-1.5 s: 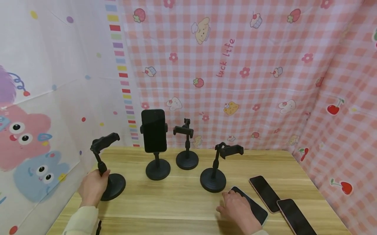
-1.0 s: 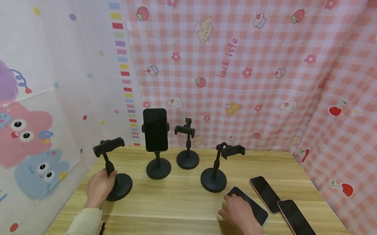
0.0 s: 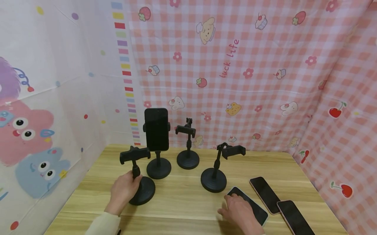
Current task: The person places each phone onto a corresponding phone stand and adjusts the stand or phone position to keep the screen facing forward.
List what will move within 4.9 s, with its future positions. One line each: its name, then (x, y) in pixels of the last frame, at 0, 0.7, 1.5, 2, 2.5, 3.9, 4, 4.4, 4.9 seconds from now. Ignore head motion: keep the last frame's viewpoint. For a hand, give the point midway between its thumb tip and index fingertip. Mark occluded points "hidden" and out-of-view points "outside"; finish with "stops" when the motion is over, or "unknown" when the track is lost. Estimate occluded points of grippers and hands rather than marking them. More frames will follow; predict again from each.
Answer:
black phone stand: (136, 172) (152, 175) (157, 172) stops
left hand: (140, 175) (154, 176) (159, 173) (161, 171) (153, 149) (161, 148) stops
right hand: (220, 202) (219, 202) (219, 202) (219, 202) (220, 203) (224, 200) (227, 199) (244, 201) (245, 209)

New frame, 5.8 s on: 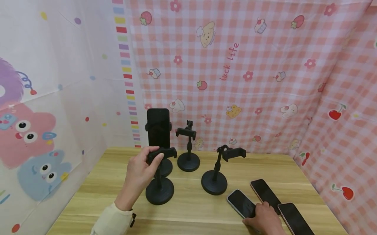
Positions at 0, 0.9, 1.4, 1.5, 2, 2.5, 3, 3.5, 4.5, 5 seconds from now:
phone in light blue case: (246, 208) (246, 208) (246, 208) (246, 208) (246, 210) (243, 209) (236, 205) (220, 197) (204, 178) (191, 170)
left hand: (162, 151) (163, 151) (163, 151) (163, 151) (162, 151) (163, 150) (164, 147) (163, 148) (155, 153) (155, 154)
right hand: (246, 213) (246, 212) (246, 213) (246, 214) (246, 214) (242, 213) (235, 208) (219, 199) (203, 179) (189, 175)

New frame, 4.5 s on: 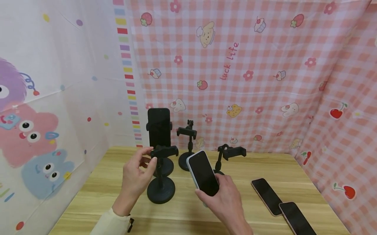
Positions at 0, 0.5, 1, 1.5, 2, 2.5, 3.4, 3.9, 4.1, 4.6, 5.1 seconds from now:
black phone stand: (160, 174) (159, 174) (159, 175) (159, 177) (158, 181) (158, 181) stops
phone in light blue case: (204, 177) (191, 169) (179, 166) (169, 163) (166, 158) (166, 155) (168, 152) stops
right hand: (203, 178) (190, 174) (180, 170) (170, 168) (166, 163) (165, 158) (167, 156) stops

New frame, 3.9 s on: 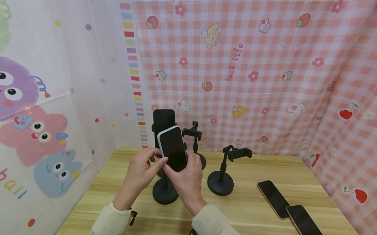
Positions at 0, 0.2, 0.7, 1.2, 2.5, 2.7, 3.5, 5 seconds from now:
phone in light blue case: (173, 151) (173, 151) (174, 151) (174, 151) (172, 153) (171, 153) (167, 156) (157, 155)
left hand: (165, 157) (165, 156) (165, 154) (164, 150) (165, 150) (164, 150) (160, 151) (149, 151)
right hand: (173, 155) (172, 155) (173, 154) (175, 156) (180, 145) (179, 146) (175, 148) (164, 150)

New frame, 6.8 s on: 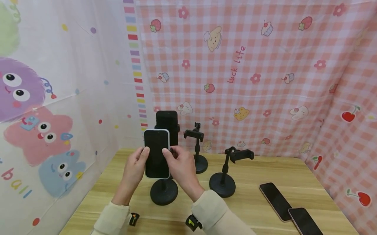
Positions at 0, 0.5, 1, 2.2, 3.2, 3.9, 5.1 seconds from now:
left hand: (151, 149) (150, 152) (151, 153) (151, 151) (152, 157) (150, 170) (168, 192)
right hand: (165, 148) (165, 150) (167, 150) (165, 150) (168, 152) (178, 160) (218, 192)

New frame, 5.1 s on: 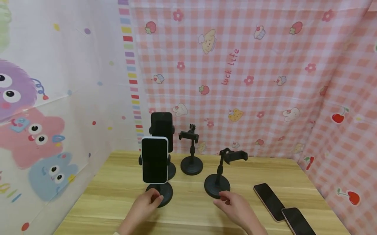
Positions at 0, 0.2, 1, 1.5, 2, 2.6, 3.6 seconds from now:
left hand: (162, 193) (170, 195) (186, 191) (188, 183) (194, 180) (206, 176) (221, 163)
right hand: (213, 193) (223, 198) (245, 214) (253, 217) (262, 218) (273, 220) (279, 223)

